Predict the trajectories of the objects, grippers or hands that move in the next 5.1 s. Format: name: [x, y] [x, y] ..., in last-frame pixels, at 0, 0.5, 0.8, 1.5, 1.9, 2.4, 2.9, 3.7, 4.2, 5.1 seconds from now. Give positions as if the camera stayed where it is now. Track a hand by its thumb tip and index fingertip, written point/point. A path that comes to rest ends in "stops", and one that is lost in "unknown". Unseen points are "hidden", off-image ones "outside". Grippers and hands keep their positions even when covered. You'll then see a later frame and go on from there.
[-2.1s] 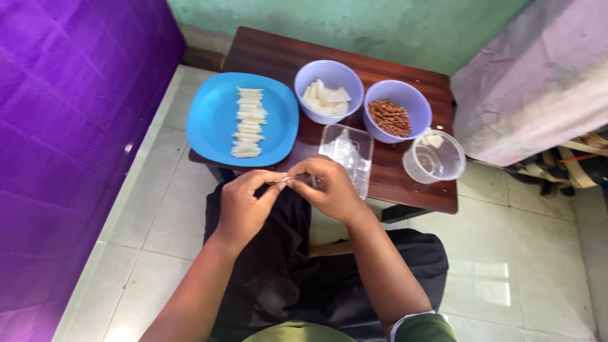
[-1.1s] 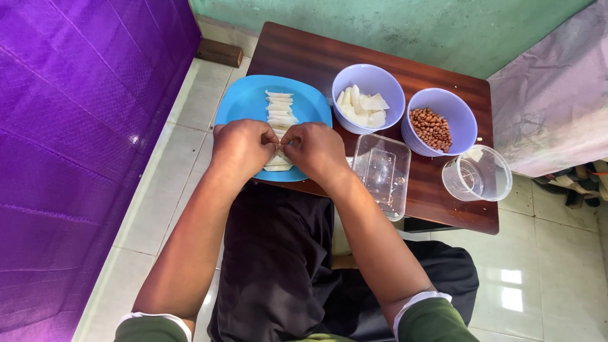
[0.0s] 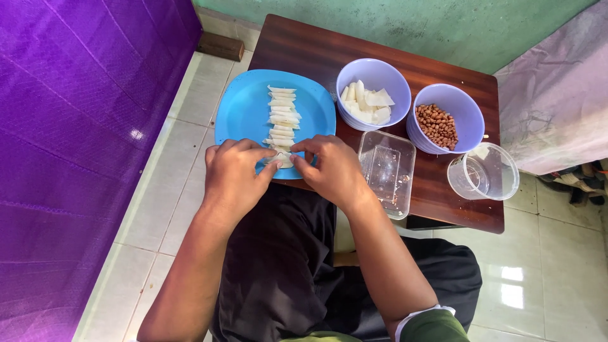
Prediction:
small white pastry wrapper: [283, 159] [278, 159] [280, 158] [283, 150] [292, 143] [346, 164] [411, 174] [409, 174] [408, 178] [406, 180]
left hand: [274, 162]/[273, 157] [270, 168]/[272, 167] [267, 168]/[272, 164] [247, 144]/[252, 138] [252, 145]/[257, 144] [331, 170]/[335, 164] [412, 189]/[410, 179] [404, 181]/[403, 174] [402, 185]/[401, 176] [400, 184]/[398, 173]
right hand: [297, 157]/[293, 152] [290, 168]/[287, 164] [292, 168]/[289, 166] [296, 151]/[295, 148] [304, 146]/[306, 144] [357, 170]/[360, 163] [415, 180]/[421, 171] [413, 184]/[421, 161] [413, 187]/[422, 164] [413, 190]/[427, 161]

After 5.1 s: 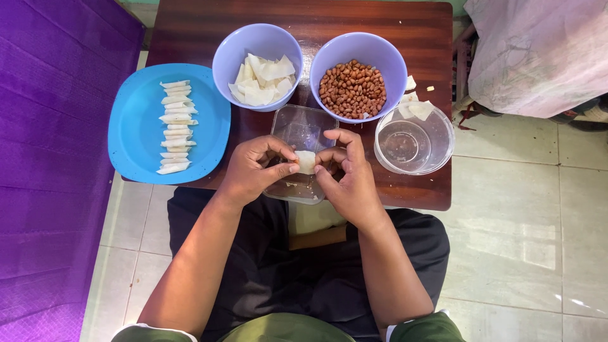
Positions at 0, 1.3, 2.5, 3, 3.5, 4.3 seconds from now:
small white pastry wrapper: [305, 162] [305, 164] [303, 170] [303, 171] stops
right hand: [319, 172]/[326, 136] [314, 174]/[330, 142] [313, 178]/[323, 144] [313, 179]/[323, 148] stops

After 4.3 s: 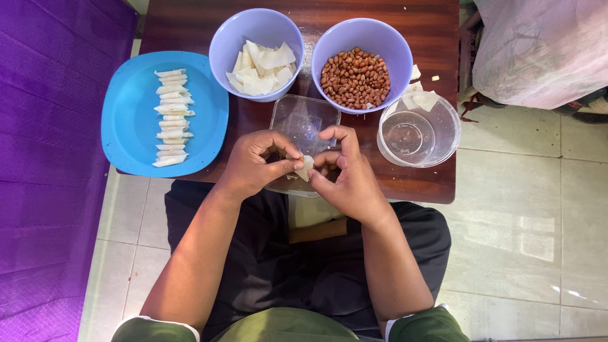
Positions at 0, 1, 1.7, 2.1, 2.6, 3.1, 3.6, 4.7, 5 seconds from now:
left hand: [304, 165]/[299, 154] [304, 165]/[300, 154] [305, 167]/[300, 156] [305, 165]/[301, 156] [304, 166]/[300, 157] [302, 165]/[296, 154] [303, 167]/[298, 157] [296, 176]/[297, 166] [296, 176]/[296, 165]
right hand: [312, 175]/[321, 138] [313, 177]/[321, 140] [312, 177]/[319, 139] [314, 177]/[319, 142] [314, 176]/[319, 140] [312, 175]/[319, 137] [308, 168]/[323, 128] [303, 176]/[305, 149] [299, 184]/[300, 166]

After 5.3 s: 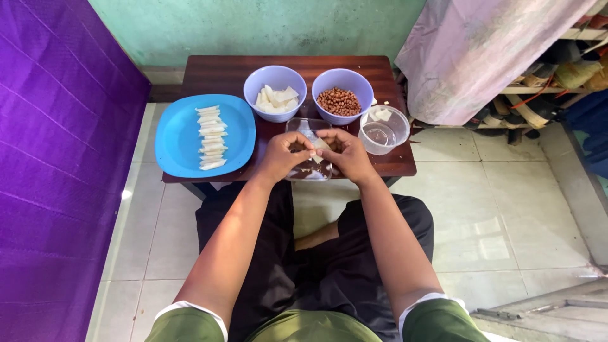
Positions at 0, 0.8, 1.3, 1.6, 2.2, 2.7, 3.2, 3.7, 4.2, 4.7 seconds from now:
small white pastry wrapper: [319, 149] [315, 157] [312, 160] [311, 159] [310, 159] [308, 160] [308, 160] [307, 160] [310, 157] [312, 146]
left hand: [312, 155]/[314, 146] [311, 154]/[311, 146] [312, 155]/[310, 145] [311, 154]/[310, 144] [310, 155]/[309, 134] [308, 155]/[309, 138] [310, 155]/[309, 138] [311, 154]/[310, 139] [313, 152]/[311, 139] [315, 144]/[314, 133]
right hand: [316, 156]/[318, 136] [317, 153]/[320, 146] [315, 156]/[318, 144] [311, 157]/[313, 145] [311, 160]/[312, 152] [312, 160]/[314, 152] [312, 159]/[313, 151] [310, 159]/[312, 150] [313, 156]/[313, 146] [314, 145]/[313, 138]

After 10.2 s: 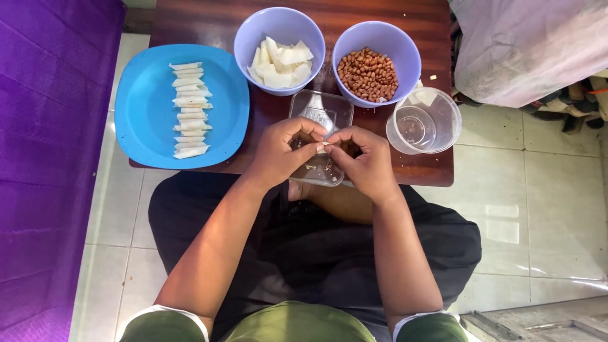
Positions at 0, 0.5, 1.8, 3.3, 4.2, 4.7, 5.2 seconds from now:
small white pastry wrapper: [322, 147] [334, 142] hidden [317, 142] [316, 145] [314, 147] [313, 150]
left hand: [323, 147]/[324, 132] [321, 140]/[332, 140] [356, 92]/[356, 98] [310, 130]/[309, 120] [314, 134]/[319, 120] [316, 139]/[319, 118] [313, 142]/[317, 123]
right hand: [327, 147]/[327, 142] [341, 141]/[340, 137] [394, 89]/[388, 86] [326, 130]/[324, 121] [319, 134]/[321, 123] [317, 135]/[322, 118] [315, 139]/[320, 113]

